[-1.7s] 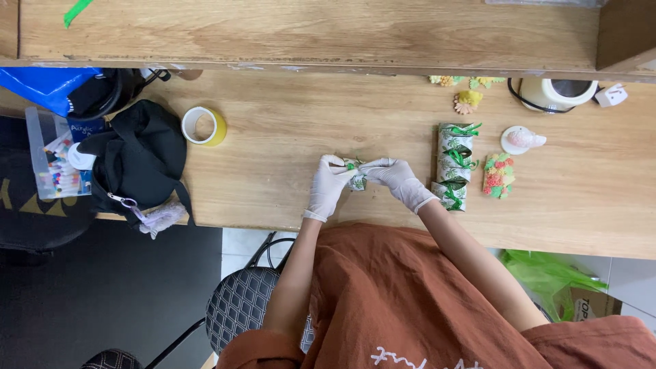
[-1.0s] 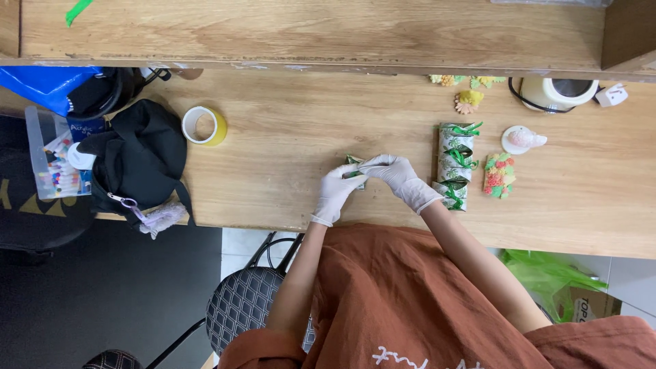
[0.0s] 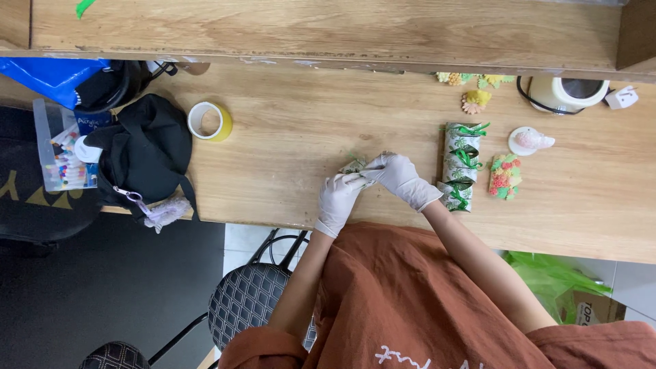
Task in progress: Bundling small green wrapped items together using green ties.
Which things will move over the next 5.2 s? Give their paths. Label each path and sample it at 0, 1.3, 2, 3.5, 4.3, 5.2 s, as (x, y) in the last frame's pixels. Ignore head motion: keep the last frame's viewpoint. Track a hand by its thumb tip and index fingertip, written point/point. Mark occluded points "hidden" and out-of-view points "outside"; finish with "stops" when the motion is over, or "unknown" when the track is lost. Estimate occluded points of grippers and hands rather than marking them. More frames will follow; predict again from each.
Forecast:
small green leaf-patterned gift box: (356, 170) (358, 181) (360, 186) (364, 177) (364, 169) (426, 142)
green ribbon tie: (361, 172) (365, 167) (361, 178) (364, 169) (365, 164) (425, 136)
left hand: (364, 184)/(365, 181) (357, 176)/(355, 167) (359, 186)/(358, 176) (361, 168)/(356, 158) (346, 170)/(339, 161) (319, 174)/(321, 169)
right hand: (364, 175)/(369, 169) (367, 175)/(370, 173) (359, 170)/(357, 163) (363, 164)/(363, 165) (384, 160)/(387, 159) (429, 143)/(430, 134)

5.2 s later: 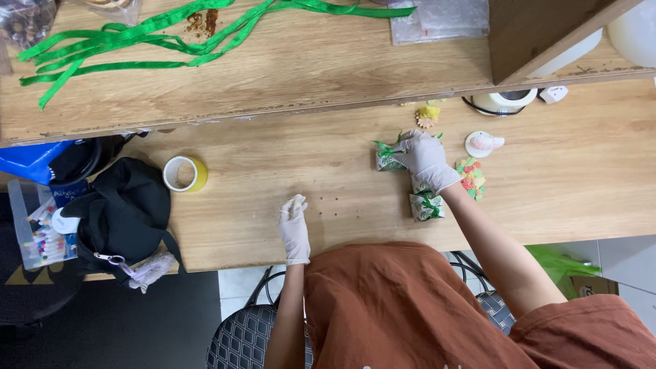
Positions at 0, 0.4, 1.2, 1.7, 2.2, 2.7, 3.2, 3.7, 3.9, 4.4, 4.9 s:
small green leaf-patterned gift box: hidden hidden hidden hidden hidden hidden hidden hidden hidden (372, 148) (338, 213)
green ribbon tie: (164, 65) (164, 65) (164, 65) (123, 76) (186, 11) (348, 205) (366, 177) (407, 186) (397, 189) (411, 188) (366, 206)
left hand: (297, 203)/(299, 198) (303, 203)/(304, 199) (286, 182)/(279, 172) (276, 199)/(267, 191) (242, 196)/(161, 171) (307, 190)/(336, 178) (379, 181)/(390, 162) (368, 144)/(368, 130) (382, 126)/(377, 115) (368, 143)/(362, 140) (334, 215)/(324, 207)
right hand: (393, 158)/(392, 149) (393, 160)/(394, 145) (183, 99)/(128, 50) (113, 96)/(116, 87) (190, 10)/outside (377, 226)/(387, 217) (398, 182)/(390, 162) (423, 179)/(414, 187) (436, 179)/(427, 191) (414, 187)/(410, 184) (370, 209)/(371, 206)

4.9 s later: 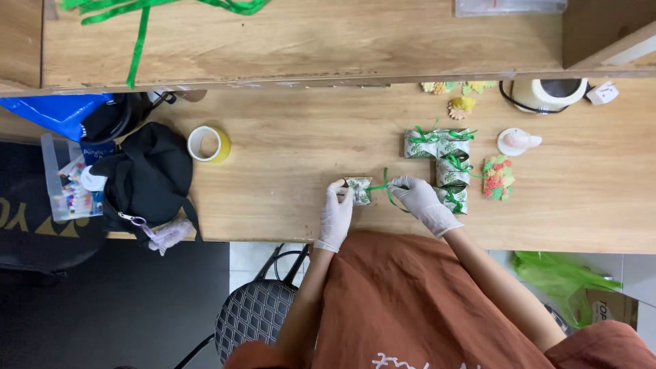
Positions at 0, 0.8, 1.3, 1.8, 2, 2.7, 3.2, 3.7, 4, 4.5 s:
small green leaf-patterned gift box: (358, 191) (358, 189) (359, 189) (355, 191) (347, 193) (354, 179) (374, 196) (363, 193) (360, 191) (340, 186)
green ribbon tie: (386, 188) (379, 189) (373, 189) (369, 195) (371, 191) (375, 180) (381, 180) (363, 193) (352, 192) (334, 205)
left hand: (353, 192)/(345, 183) (355, 199)/(353, 184) (358, 198)/(354, 187) (342, 195)/(341, 195) (337, 186)/(338, 186) (364, 190)/(364, 175) (369, 187)/(364, 172) (348, 189)/(345, 177) (325, 188)/(325, 177) (320, 206)/(322, 198)
right hand: (391, 190)/(392, 187) (386, 189)/(390, 186) (378, 190)/(380, 186) (396, 201)/(381, 196) (398, 201)/(382, 197) (397, 181)/(385, 173) (383, 191)/(378, 192) (385, 181)/(382, 177) (376, 184)/(377, 179) (345, 183)/(345, 177)

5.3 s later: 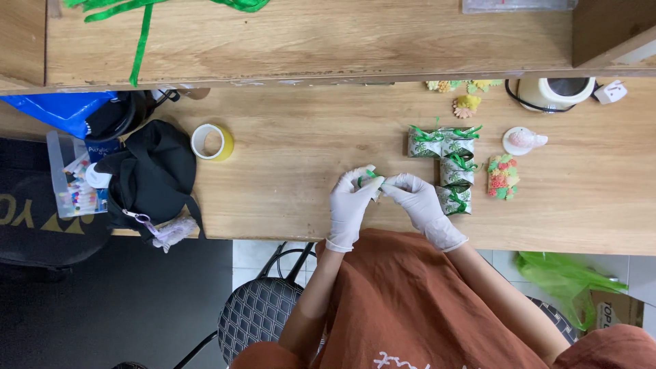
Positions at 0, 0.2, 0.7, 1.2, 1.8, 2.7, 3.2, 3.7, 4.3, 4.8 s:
small green leaf-patterned gift box: (371, 187) (370, 183) (369, 188) (374, 193) (371, 180) (383, 178) (358, 185) stops
green ribbon tie: (372, 176) (369, 179) (378, 188) (378, 176) (378, 182) (381, 183) (358, 189) (369, 183) (364, 186) (363, 187)
left hand: (380, 180)/(371, 167) (379, 183)/(375, 174) (383, 197)/(382, 188) (376, 182)/(379, 180) (378, 192)/(380, 186) (378, 207)/(377, 199) (291, 185)/(292, 185) (336, 190)/(329, 176) (352, 191)/(347, 186) (355, 195)/(357, 198)
right hand: (387, 189)/(387, 186) (386, 189)/(385, 186) (390, 174)/(384, 187) (389, 174)/(390, 176) (400, 178)/(393, 181) (397, 167)/(392, 171) (420, 174)/(422, 180) (392, 184)/(388, 159) (377, 189)/(383, 181) (382, 187)/(381, 187)

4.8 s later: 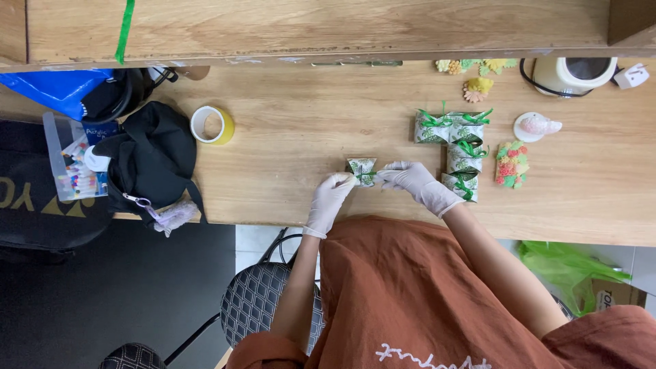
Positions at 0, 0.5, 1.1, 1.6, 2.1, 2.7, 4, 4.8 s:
left hand: (355, 182)/(357, 185) (357, 170)/(358, 163) (359, 171)/(353, 168) (356, 170)/(358, 164) (370, 178)/(369, 169) (366, 183)/(366, 175) (362, 179)/(363, 173) (360, 177)/(355, 170)
right hand: (383, 174)/(382, 174) (377, 170)/(371, 165) (374, 171)/(371, 166) (378, 169)/(375, 166) (371, 171)/(369, 167) (380, 164)/(376, 155) (373, 174)/(374, 172) (363, 188)/(360, 172)

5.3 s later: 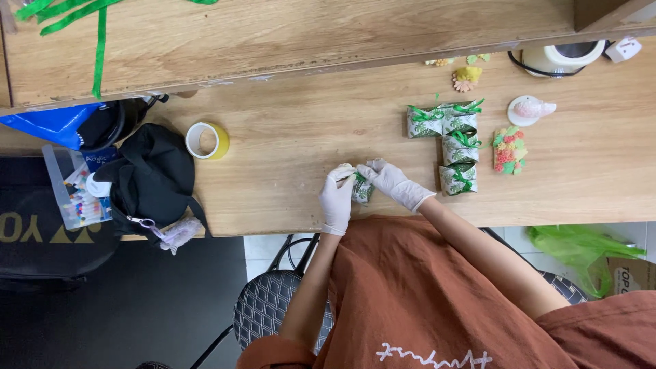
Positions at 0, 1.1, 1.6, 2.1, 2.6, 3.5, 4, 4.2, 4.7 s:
small green leaf-patterned gift box: (361, 187) (354, 185) (368, 183) (423, 153) (418, 152) (421, 151) (422, 156) (431, 149) hidden
green ribbon tie: (360, 180) (355, 186) (366, 182) (418, 147) (413, 148) (417, 151) (418, 156) (426, 147) hidden
small green leaf-patterned gift box with bow: (458, 179) (458, 179) (458, 179) (458, 179) (458, 179) (477, 177) (469, 174) (475, 170) hidden
left hand: (355, 177)/(349, 170) (339, 192)/(334, 189) (313, 191)/(308, 181) (330, 179)/(330, 173) (401, 168)/(387, 155) (419, 160)/(416, 154) (422, 164)/(417, 158) (412, 157)/(406, 151) unknown
right hand: (361, 169)/(362, 167) (369, 181)/(375, 179) (377, 187)/(376, 178) (430, 155)/(433, 146) (466, 189)/(496, 157) (455, 190)/(474, 172) (448, 195)/(480, 162) (449, 185)/(483, 158) (374, 186)/(344, 150)

